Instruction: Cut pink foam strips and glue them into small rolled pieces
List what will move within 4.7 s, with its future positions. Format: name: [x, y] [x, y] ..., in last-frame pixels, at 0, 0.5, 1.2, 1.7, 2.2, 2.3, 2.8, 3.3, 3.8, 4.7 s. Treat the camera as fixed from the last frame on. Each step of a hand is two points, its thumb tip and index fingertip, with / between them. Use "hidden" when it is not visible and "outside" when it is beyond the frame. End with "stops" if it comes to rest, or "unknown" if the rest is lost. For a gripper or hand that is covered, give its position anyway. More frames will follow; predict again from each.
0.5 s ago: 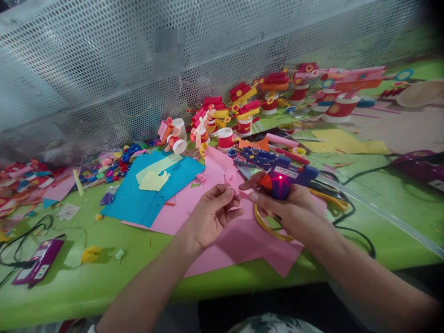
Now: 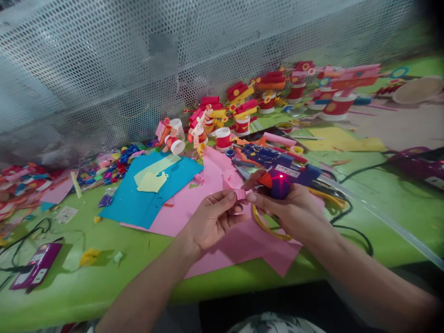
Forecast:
blue hot glue gun: [281, 166] [279, 169] [281, 173] [281, 170] [279, 178] [277, 181] [271, 184] stops
small rolled pink foam piece: [240, 194] [240, 194] [238, 195] [239, 193] [211, 178] [207, 177] [211, 180] [212, 182] stops
left hand: [237, 193]/[240, 197] [239, 193]/[239, 192] [246, 202]/[237, 188] [243, 200]/[239, 189] [211, 177]/[209, 173] [208, 176]/[207, 172] [211, 180]/[211, 174] [215, 184]/[214, 175] stops
right hand: [243, 196]/[249, 185] [240, 193]/[248, 185] [240, 197]/[248, 187] [244, 190]/[252, 185] [275, 190]/[256, 200] [275, 192]/[257, 203] [266, 197]/[255, 212] [263, 197]/[257, 217] [262, 196]/[258, 215] [261, 199]/[268, 220]

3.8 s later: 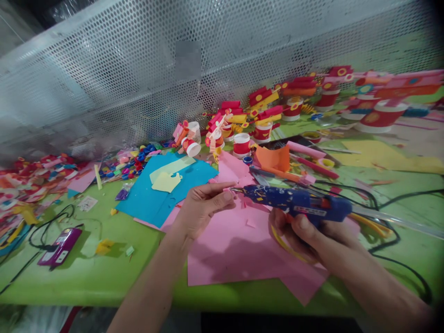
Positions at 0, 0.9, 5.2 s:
right hand: [288, 213]/[279, 231] [287, 215]/[292, 239] [290, 214]/[298, 242]

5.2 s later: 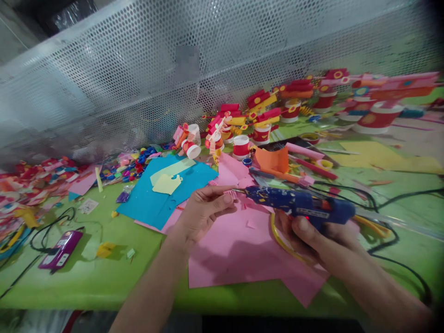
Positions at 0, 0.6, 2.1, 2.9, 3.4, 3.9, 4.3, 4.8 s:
blue hot glue gun: [300, 203] [328, 195] [302, 185] [305, 192] [309, 198] [298, 183] [296, 186] [288, 187]
small rolled pink foam piece: [232, 195] [242, 198] [256, 212] [256, 209] [256, 207] [263, 208] [263, 212] [264, 215]
left hand: [235, 195]/[232, 190] [243, 200]/[242, 194] [259, 215]/[254, 208] [266, 218]/[251, 211] [262, 209]/[247, 210] [267, 214]/[254, 212] [270, 217]/[256, 216] [268, 219]/[267, 212]
right hand: [289, 214]/[298, 243] [289, 208]/[279, 207] [265, 210]/[269, 206] [259, 212]/[268, 207] [263, 210]/[269, 207] [266, 206]/[269, 202] [265, 219]/[267, 203] [259, 219]/[264, 212]

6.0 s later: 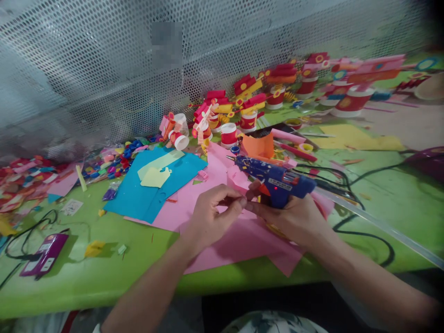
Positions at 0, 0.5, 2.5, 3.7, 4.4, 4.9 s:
blue hot glue gun: [276, 179] [289, 171] [376, 152] hidden [323, 163] [322, 164]
small rolled pink foam piece: [244, 199] [250, 194] hidden [258, 177] [273, 178] [276, 175]
left hand: [243, 200]/[246, 202] [255, 204]/[249, 192] unknown
right hand: [243, 202]/[251, 193] [249, 195]/[260, 190] [315, 165]/[320, 161] unknown

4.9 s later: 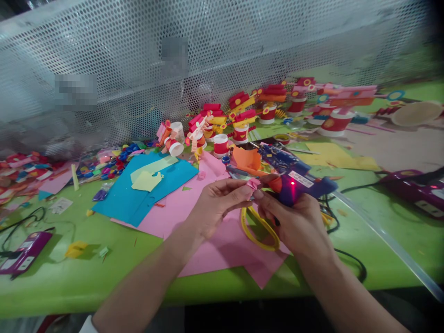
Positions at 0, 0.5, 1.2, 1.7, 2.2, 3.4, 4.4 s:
blue hot glue gun: [293, 178] [297, 186] [272, 191] stops
small rolled pink foam piece: [253, 185] [219, 167] [215, 170] stops
left hand: [253, 188]/[250, 185] [219, 169]/[218, 165] [214, 166]/[216, 164] [215, 167]/[216, 167] [216, 169]/[216, 167] [216, 169]/[216, 170] [213, 167]/[214, 166]
right hand: [250, 192]/[259, 189] [274, 195]/[258, 201] [255, 202]/[254, 214] [254, 203]/[254, 218] [256, 203]/[256, 222] [254, 204]/[260, 226] [254, 203]/[258, 221]

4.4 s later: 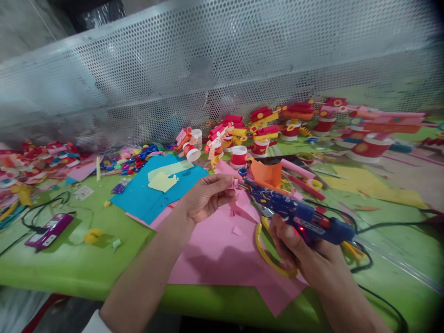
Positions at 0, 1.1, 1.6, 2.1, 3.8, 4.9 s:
blue hot glue gun: [300, 213] [298, 212] [296, 212] [299, 212] [347, 209] [318, 202]
small rolled pink foam piece: [235, 183] [235, 183] [234, 183] [235, 183] [246, 188] [268, 215]
left hand: [234, 178]/[234, 177] [235, 179]/[236, 178] [233, 178]/[234, 175] [233, 180]/[235, 176] [244, 183]/[244, 182] [273, 208]/[260, 210]
right hand: [276, 222]/[276, 241] [274, 224]/[278, 245] [272, 226]/[278, 248] [274, 223]/[277, 247] [285, 213]/[284, 211] [271, 211]/[276, 210]

